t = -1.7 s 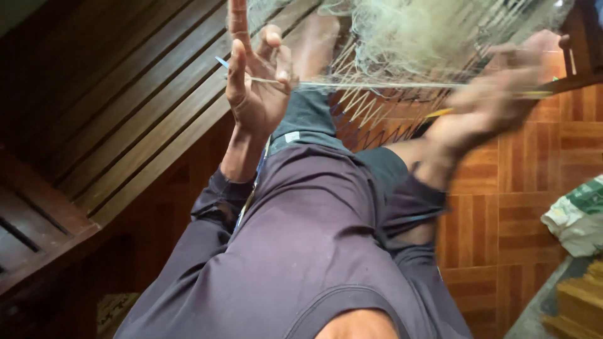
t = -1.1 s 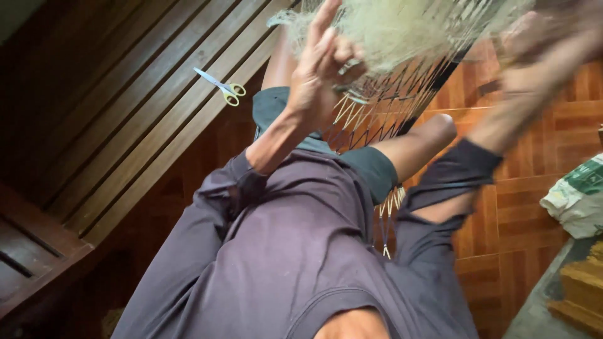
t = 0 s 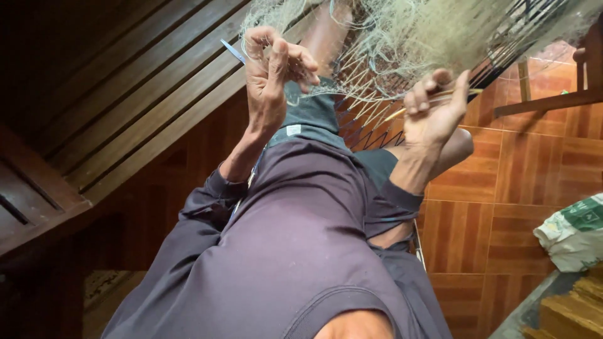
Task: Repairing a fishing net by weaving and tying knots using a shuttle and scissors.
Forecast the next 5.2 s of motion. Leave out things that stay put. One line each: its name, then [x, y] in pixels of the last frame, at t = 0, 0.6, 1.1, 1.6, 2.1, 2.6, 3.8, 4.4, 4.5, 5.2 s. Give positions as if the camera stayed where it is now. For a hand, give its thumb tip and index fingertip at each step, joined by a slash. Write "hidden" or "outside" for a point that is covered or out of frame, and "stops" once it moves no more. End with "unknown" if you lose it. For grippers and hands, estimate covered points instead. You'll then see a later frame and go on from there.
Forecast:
pale green fishing net: [410, 40] [404, 38] [395, 35] [401, 40] [409, 41] [420, 50] [409, 39] [416, 52] [415, 51] [404, 46]
yellow netting shuttle: [438, 97] [431, 100] [458, 112] [452, 77] [377, 82] [419, 86] [433, 97] [438, 113] [436, 109] [404, 103]
left hand: [282, 46]/[283, 45] [259, 46]/[263, 49] [257, 35]/[257, 32] [256, 32]/[255, 30] [240, 21]/[248, 26] [227, 17]/[233, 23] [222, 18]/[226, 26] [222, 17]/[226, 22] [220, 17]/[226, 22] outside
right hand: [465, 72]/[437, 72] [461, 85]/[429, 65] [491, 111]/[470, 114] [448, 121]/[451, 96] [382, 100]/[383, 77] [422, 98]/[417, 86] [430, 95]/[433, 102] [435, 121]/[437, 104] [433, 117]/[437, 104] [403, 123]/[396, 112]

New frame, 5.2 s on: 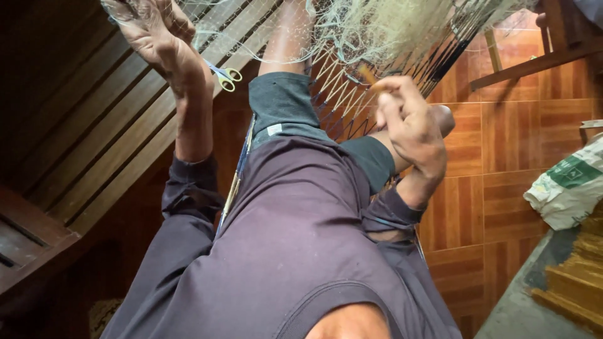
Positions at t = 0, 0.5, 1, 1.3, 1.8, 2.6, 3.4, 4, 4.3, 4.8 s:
pale green fishing net: [367, 28] [370, 30] [371, 30] [369, 30] [368, 31] [351, 23] [333, 23] [346, 8] stops
yellow netting shuttle: [375, 83] [398, 82] [403, 81] [384, 75] [378, 76] [410, 84] [475, 79] [299, 53] [297, 43] [300, 44]
left hand: [152, 4]/outside [153, 10]/[167, 19] [156, 8]/[165, 16] [155, 10]/[165, 16] [158, 14]/[160, 10] [161, 26]/[164, 26] [195, 55]/[205, 53] [206, 56]/[214, 48] [208, 59]/[218, 53] [213, 57]/[225, 54]
right hand: [377, 103]/[369, 94] [401, 84]/[389, 82] [404, 86]/[387, 85] [383, 82]/[375, 81] [378, 82]/[365, 77] [425, 77]/[407, 80] [456, 86]/[457, 74] [313, 54]/[301, 47] [309, 42]/[298, 35] [316, 46]/[301, 39]

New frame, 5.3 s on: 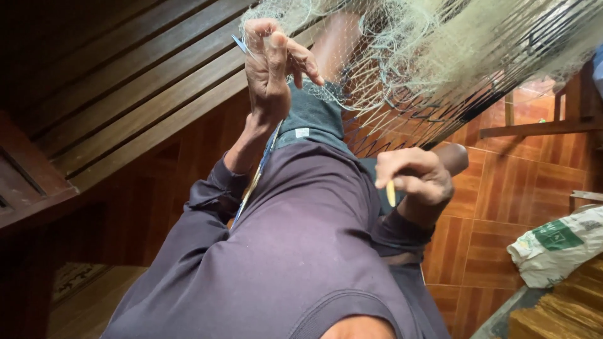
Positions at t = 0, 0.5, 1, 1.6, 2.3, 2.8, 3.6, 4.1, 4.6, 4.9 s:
pale green fishing net: [419, 45] [434, 42] [436, 46] [428, 43] [432, 62] [420, 52] [437, 50] [429, 47] [429, 47] [424, 45]
yellow netting shuttle: [390, 188] [452, 135] [414, 215] [301, 190] [277, 189] [407, 159] [377, 93] [362, 85] stops
left hand: [276, 41]/[284, 35] [283, 38]/[288, 35] [299, 41]/[315, 45] [320, 53]/[329, 64] [316, 56]/[303, 57] [308, 54]/[294, 61] [317, 65]/[331, 90] [315, 59]/[329, 94] [315, 57]/[321, 94] [312, 56]/[323, 95]
right hand: [391, 179]/[378, 181] [432, 133]/[425, 137] [388, 216]/[376, 217] [285, 206]/[304, 208] [264, 208]/[290, 196] [392, 165]/[379, 160] [387, 105]/[384, 94] [371, 95]/[366, 85] [370, 93]/[365, 85] [365, 95]/[362, 87]

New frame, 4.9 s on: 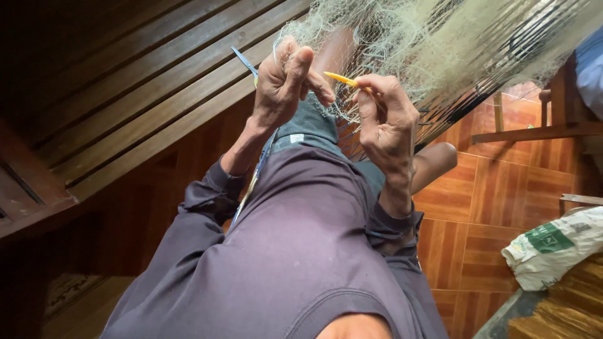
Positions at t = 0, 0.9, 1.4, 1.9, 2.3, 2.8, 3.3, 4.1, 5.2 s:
pale green fishing net: [415, 42] [423, 27] [404, 48] [403, 53] [404, 54] [404, 53] [403, 54] [411, 56] [409, 56]
yellow netting shuttle: [355, 85] [341, 90] [508, 90] [439, 121] [539, 131] [507, 143] [515, 151] [360, 160] [301, 200]
left hand: [310, 53]/[320, 91] [320, 72]/[326, 88] [270, 53]/[291, 62] [279, 51]/[296, 65] [289, 58]/[285, 61] [304, 59]/[284, 58] [304, 59]/[297, 67] [313, 62]/[290, 59] [333, 54]/[303, 21]
right hand: [361, 91]/[358, 83] [334, 76]/[334, 65] [494, 97]/[473, 96] [410, 128]/[398, 132] [509, 136]/[494, 136] [542, 135]/[548, 122] [525, 143]/[525, 148] [350, 176]/[342, 166] [307, 197]/[293, 202]

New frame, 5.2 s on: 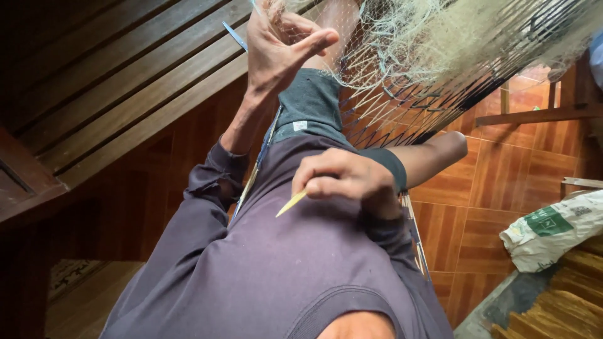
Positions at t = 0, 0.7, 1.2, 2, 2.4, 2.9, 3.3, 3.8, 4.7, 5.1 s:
pale green fishing net: [424, 36] [416, 37] [439, 23] [455, 22] [449, 26] [439, 27] [435, 27] [429, 31] [425, 32] [425, 38]
yellow netting shuttle: [303, 194] [335, 142] [368, 41] [354, 29] [348, 34] [341, 38] [345, 37] [322, 47] [444, 77] [466, 101]
left hand: [338, 33]/outside [313, 23]/[300, 28] [315, 27]/[304, 23] [312, 29]/[305, 37] [315, 32]/[308, 43] [317, 32]/[306, 41] [313, 29]/[294, 38] [322, 44]/[320, 48] [294, 32]/[321, 57] [303, 39]/[314, 49]
right hand: [310, 191]/[295, 196] [329, 148]/[320, 154] [380, 46]/[371, 37] [368, 29]/[357, 27] [359, 33]/[349, 32] [353, 37]/[344, 35] [358, 37]/[349, 34] [324, 46]/[322, 29] [435, 72]/[423, 68] [422, 98]/[398, 99]

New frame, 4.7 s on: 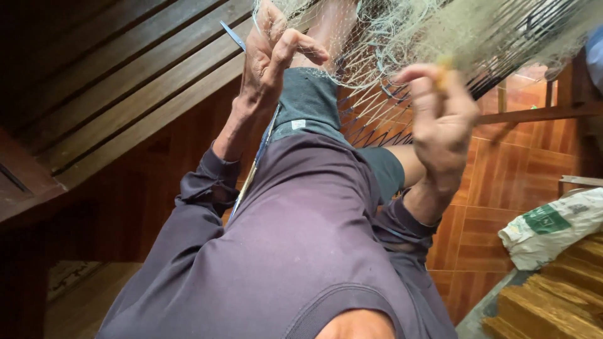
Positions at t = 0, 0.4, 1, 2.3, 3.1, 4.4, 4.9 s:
pale green fishing net: [424, 33] [424, 39] [422, 44] [432, 42] [421, 37] [416, 32] [410, 26]
yellow netting shuttle: [443, 77] [465, 101] [527, 121] [371, 76] [358, 84] [348, 85] [431, 54]
left hand: [293, 33]/[320, 58] [302, 40]/[313, 49] [304, 42]/[321, 57] [324, 41]/[313, 46] [289, 16]/[287, 33] [280, 21]/[287, 28] [272, 14]/[282, 25]
right hand: [434, 72]/[422, 69] [421, 98]/[397, 99] [557, 95]/[578, 54] [338, 73]/[365, 43] [340, 78]/[344, 92] [328, 81]/[332, 92] [428, 61]/[421, 59]

